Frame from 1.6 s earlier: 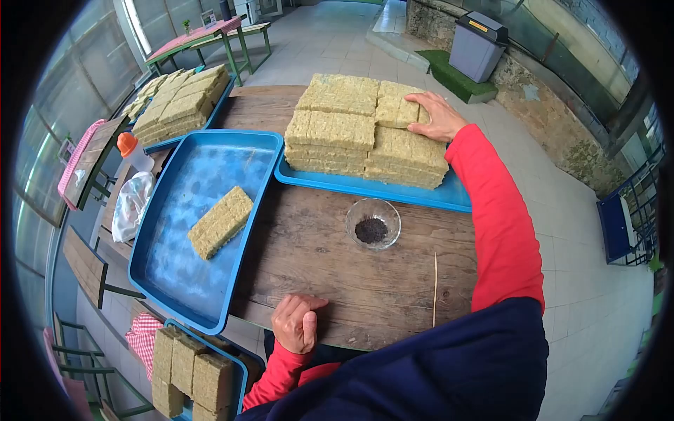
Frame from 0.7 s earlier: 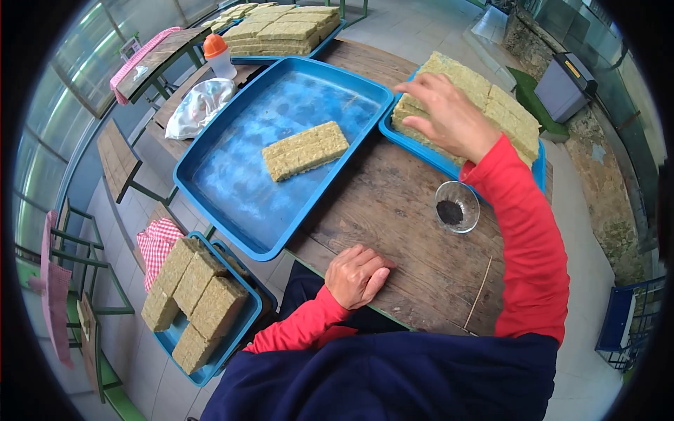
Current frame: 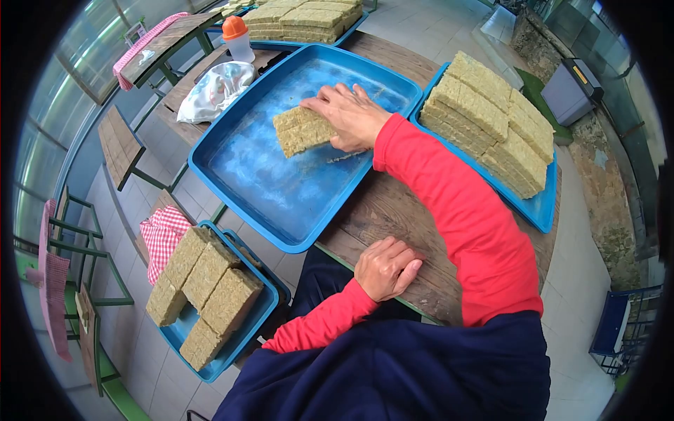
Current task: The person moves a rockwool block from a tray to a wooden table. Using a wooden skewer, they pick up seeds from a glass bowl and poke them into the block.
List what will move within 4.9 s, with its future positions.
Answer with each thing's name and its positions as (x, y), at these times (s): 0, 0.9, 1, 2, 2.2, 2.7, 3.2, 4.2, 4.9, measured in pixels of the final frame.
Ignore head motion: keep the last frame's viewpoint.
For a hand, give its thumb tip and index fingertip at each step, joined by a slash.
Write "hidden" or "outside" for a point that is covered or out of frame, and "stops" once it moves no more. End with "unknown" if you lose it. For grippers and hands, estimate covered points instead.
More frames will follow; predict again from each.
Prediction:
yellow rockwool block: (313, 126) (449, 253) (449, 253) (454, 259) stops
left hand: (417, 261)/(417, 258) (408, 254)/(409, 225) (411, 255)/(413, 230) (406, 261)/(421, 255) (406, 263)/(420, 256) (408, 263)/(420, 258) (408, 265)/(422, 260) stops
right hand: (335, 136)/(305, 104) (454, 280)/(463, 239) (454, 279)/(464, 240) (484, 237)/(484, 236) (454, 275)/(457, 273) (440, 267)/(443, 263) (440, 266)/(443, 262) unknown

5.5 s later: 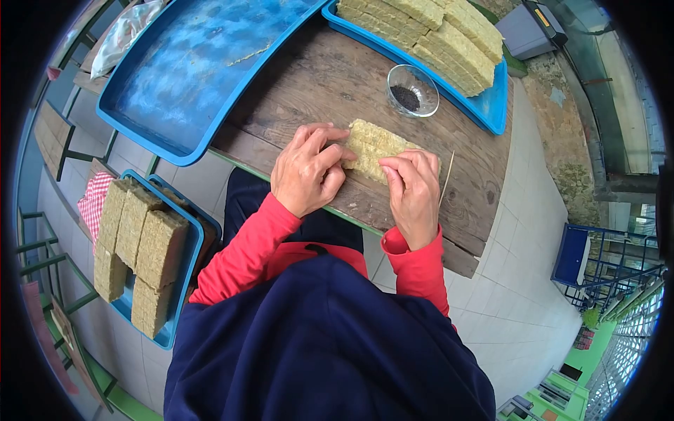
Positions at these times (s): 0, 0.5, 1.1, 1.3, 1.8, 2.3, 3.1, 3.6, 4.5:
wooden skewer: (447, 179) (447, 179) (447, 179) (447, 179) (466, 196) (520, 215) (463, 147) (476, 152) (452, 96)
left hand: (330, 164)/(347, 157) (332, 166)/(344, 157) (332, 165)/(344, 156) (331, 164)/(347, 158) (332, 171)/(347, 161) (420, 252)/(442, 239) (418, 253)/(456, 246) (411, 257)/(444, 252) (408, 258)/(426, 248)
right hand: (387, 170)/(387, 163) (396, 166)/(398, 159) (413, 168)/(411, 161) (442, 179)/(452, 175) (449, 205)/(452, 208) (480, 201)/(489, 191) (452, 194)/(460, 186) (469, 193)/(476, 186) (439, 153)/(439, 148)

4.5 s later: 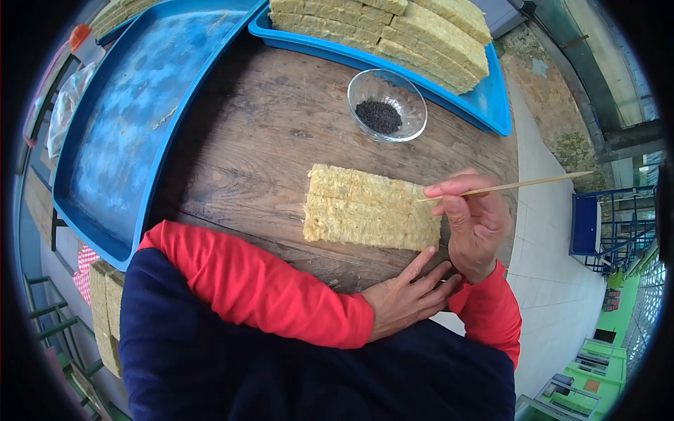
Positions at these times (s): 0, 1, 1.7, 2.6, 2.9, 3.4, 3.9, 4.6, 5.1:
wooden skewer: (505, 186) (356, 86) (373, 247) (412, 215) (426, 212) (445, 228) (480, 214) (467, 214) (473, 206)
right hand: (439, 194)/(438, 187) (393, 107)/(398, 108) (399, 239)/(398, 230) (409, 220)/(411, 213) (421, 220)/(422, 214) (430, 235)/(427, 229) (452, 224)/(450, 223) (447, 228)/(443, 222) (450, 223)/(444, 215)

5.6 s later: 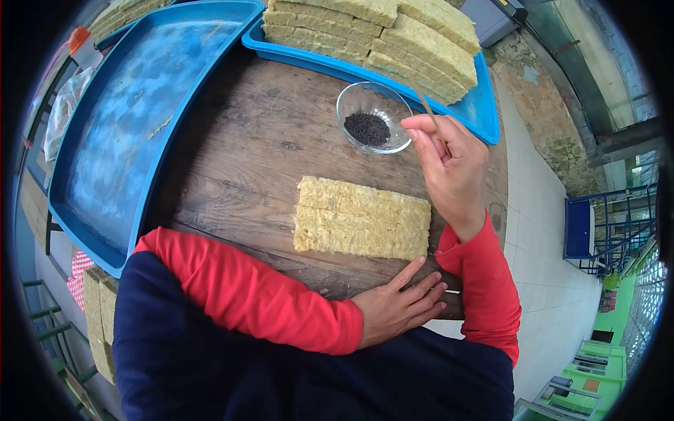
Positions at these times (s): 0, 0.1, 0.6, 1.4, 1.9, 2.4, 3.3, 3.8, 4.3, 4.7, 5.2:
wooden skewer: (427, 108) (385, 102) (410, 209) (409, 192) (412, 107) (516, 209) (480, 226) (479, 233) (478, 243) stops
right hand: (413, 132)/(410, 123) (394, 130)/(392, 121) (411, 231)/(416, 226) (406, 216)/(413, 211) (411, 137)/(417, 133) (507, 211)/(457, 220) (424, 242)/(421, 233) (421, 244)/(419, 235) (418, 247)/(416, 241) stops

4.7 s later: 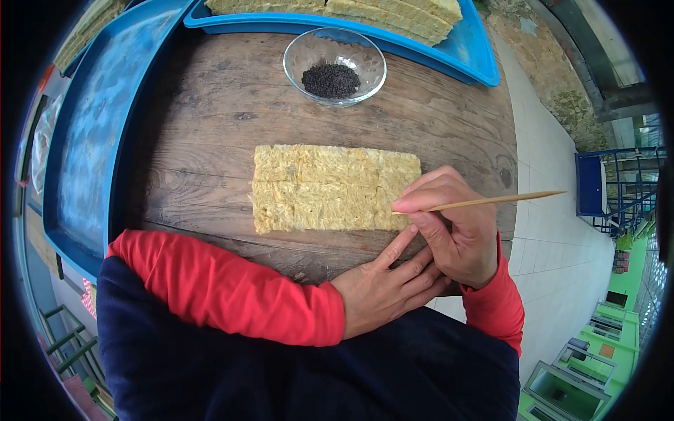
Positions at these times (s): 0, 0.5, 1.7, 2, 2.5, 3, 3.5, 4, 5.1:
wooden skewer: (479, 202) (478, 205) (482, 176) (482, 187) (482, 195) (482, 198) (479, 204) (482, 196) (479, 213)
right hand: (404, 214)/(399, 206) (405, 214)/(397, 209) (417, 197)/(418, 187) (414, 203)/(411, 197) (411, 208)/(409, 202) (409, 210)/(406, 205) (408, 213)/(403, 208) (411, 210)/(408, 205) (407, 218)/(402, 213)

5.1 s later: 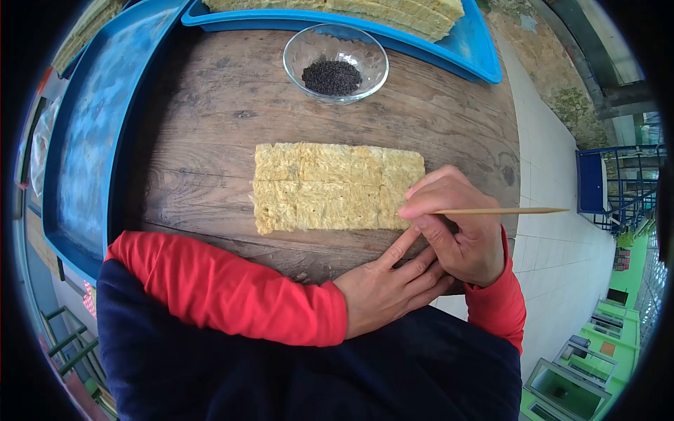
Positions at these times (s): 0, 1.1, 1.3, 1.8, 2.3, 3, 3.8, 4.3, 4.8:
wooden skewer: (483, 212) (487, 202) (483, 201) (484, 204) (484, 205) (488, 196) (499, 192) (506, 199) (507, 203)
right hand: (411, 217)/(405, 212) (412, 216)/(408, 211) (410, 214)/(406, 209) (410, 217)/(404, 212) (409, 217)/(405, 212) (409, 213)/(406, 208) (417, 203)/(413, 198) (418, 211)/(415, 208) (416, 196)/(413, 190)

